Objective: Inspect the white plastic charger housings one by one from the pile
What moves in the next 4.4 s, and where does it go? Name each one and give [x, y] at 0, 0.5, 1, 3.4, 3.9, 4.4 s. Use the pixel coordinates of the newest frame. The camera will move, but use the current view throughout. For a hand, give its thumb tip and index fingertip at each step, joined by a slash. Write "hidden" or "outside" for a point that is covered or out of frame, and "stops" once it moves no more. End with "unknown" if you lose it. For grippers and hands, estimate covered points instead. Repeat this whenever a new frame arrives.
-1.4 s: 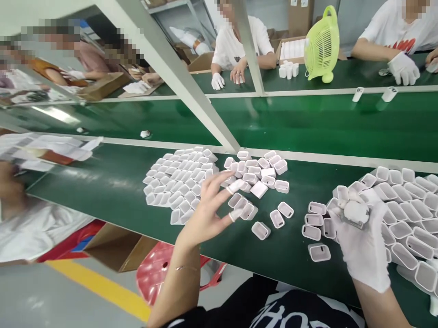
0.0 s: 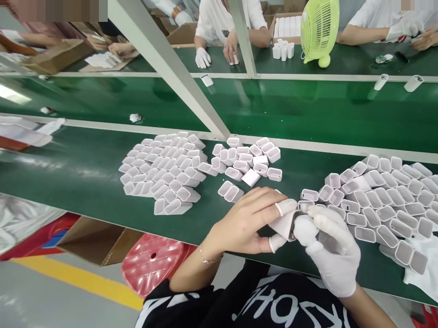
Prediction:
white plastic charger housing: [284, 223] [289, 221] [287, 219] hidden [309, 139] [314, 126]
right hand: [303, 242]/[318, 224] [308, 239]/[320, 224] [307, 234]/[312, 216] unknown

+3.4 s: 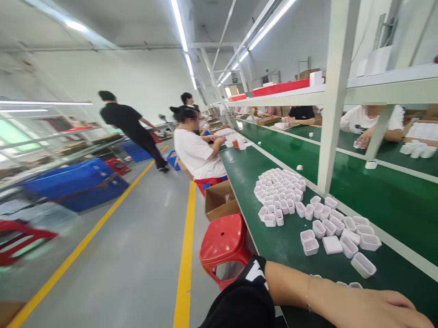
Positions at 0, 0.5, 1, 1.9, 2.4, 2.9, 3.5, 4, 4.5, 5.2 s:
white charger insert with circuit board: [300, 168] [300, 168] [300, 168] hidden hidden hidden [399, 209] outside outside outside
white plastic charger housing: hidden [355, 290] [355, 290] [355, 290] [355, 290] [355, 290] [355, 290] [355, 290] [358, 293] [362, 298]

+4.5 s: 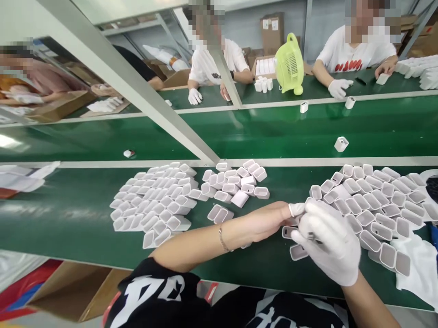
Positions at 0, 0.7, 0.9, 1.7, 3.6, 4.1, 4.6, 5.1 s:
white charger insert with circuit board: [299, 196] [309, 209] [306, 213] [304, 228] hidden hidden [213, 184] hidden
white plastic charger housing: [266, 215] [269, 215] [274, 214] [290, 228] hidden hidden [257, 183] [277, 187]
right hand: [299, 228]/[293, 224] [305, 212]/[309, 198] [305, 215]/[308, 201] [304, 239]/[313, 216] unknown

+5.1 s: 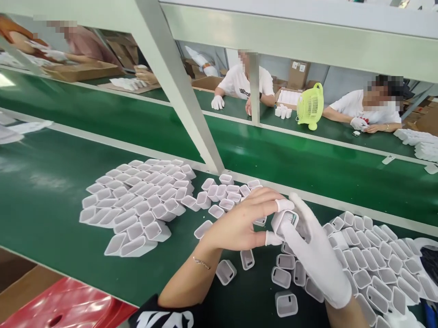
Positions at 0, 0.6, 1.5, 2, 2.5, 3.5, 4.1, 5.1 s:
white plastic charger housing: [284, 223] [301, 237] hidden [365, 200] [411, 204] stops
white charger insert with circuit board: [174, 154] [174, 154] [174, 154] [174, 154] [248, 167] [336, 216] [389, 222] [321, 235]
white plastic charger housing: [263, 198] [263, 198] [263, 198] [263, 198] [263, 198] hidden [268, 197] [310, 235]
left hand: [284, 239]/[297, 212] [285, 234]/[309, 232] [308, 187]/[318, 202] [312, 186]/[312, 178] [258, 164]/[255, 157] [322, 223]/[344, 199] [260, 198]/[265, 197] [320, 267]/[327, 211]
right hand: [282, 219]/[287, 195] [290, 228]/[291, 211] outside outside unknown

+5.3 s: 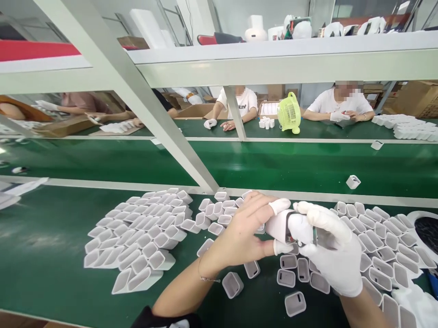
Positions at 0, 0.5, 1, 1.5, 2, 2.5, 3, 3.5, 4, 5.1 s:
white charger insert with circuit board: [298, 228] [279, 232] [277, 224] [283, 225] [284, 225] [278, 226] hidden hidden hidden hidden
white plastic charger housing: [277, 226] [271, 231] [278, 229] [281, 231] [282, 230] [279, 229] [281, 228] [279, 229] [289, 239] hidden
left hand: [296, 251]/[294, 207] [281, 252]/[281, 211] [283, 246]/[290, 207] [285, 248]/[293, 212] [285, 249]/[295, 212] [280, 251]/[292, 212] [283, 252]/[295, 212] [278, 250]/[290, 211] [285, 251]/[288, 230] [285, 266]/[299, 240]
right hand: [295, 245]/[306, 220] [283, 248]/[284, 224] [276, 221]/[275, 202] [278, 217]/[282, 210] [275, 221]/[275, 200] [282, 212]/[273, 202] [270, 225]/[273, 201] [275, 218]/[274, 201] [262, 244]/[290, 231] unknown

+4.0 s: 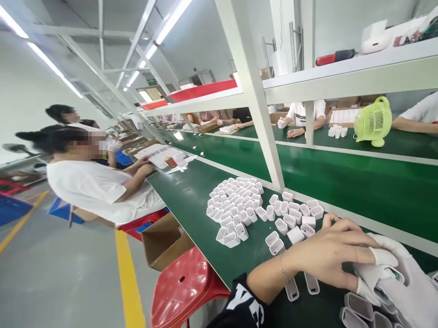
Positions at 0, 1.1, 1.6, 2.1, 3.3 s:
white plastic charger housing: [375, 278] hidden [384, 259] [377, 216] [423, 214]
left hand: [372, 291]/[376, 266] [378, 311]/[394, 288] [387, 253]/[382, 243] [368, 196]/[375, 214] [339, 207]/[335, 212]

